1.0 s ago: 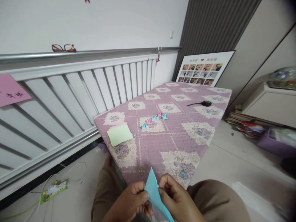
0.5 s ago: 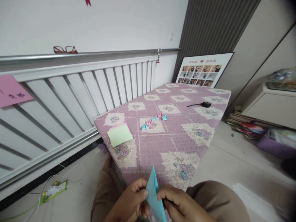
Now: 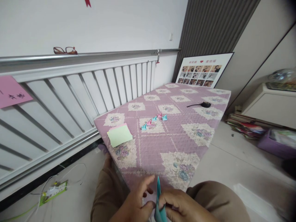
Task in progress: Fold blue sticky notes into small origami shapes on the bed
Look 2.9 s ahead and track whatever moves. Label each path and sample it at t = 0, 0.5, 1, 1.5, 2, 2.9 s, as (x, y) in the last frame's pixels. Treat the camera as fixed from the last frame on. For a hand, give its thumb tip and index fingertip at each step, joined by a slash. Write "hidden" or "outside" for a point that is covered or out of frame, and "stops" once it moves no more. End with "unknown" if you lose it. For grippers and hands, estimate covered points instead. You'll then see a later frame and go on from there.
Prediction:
folded blue sticky note: (160, 202) (167, 210) (165, 204) (161, 202) (159, 199) (159, 194)
left hand: (150, 205)/(155, 179) (155, 213)/(162, 195) (157, 211)/(158, 196) (158, 213)/(152, 207) (156, 211)/(155, 206) (157, 202)/(153, 187)
right hand: (164, 211)/(160, 215) (161, 215)/(168, 219) (165, 210)/(162, 213) (165, 206)/(162, 209) (164, 207)/(157, 209) (160, 203)/(162, 206)

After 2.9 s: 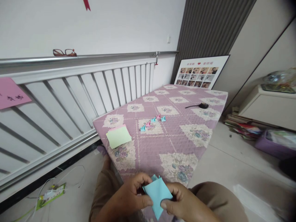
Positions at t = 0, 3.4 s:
folded blue sticky note: (158, 195) (159, 189)
left hand: (155, 203)/(152, 188) (157, 200)/(153, 198)
right hand: (158, 205)/(161, 207) (161, 179)/(167, 189)

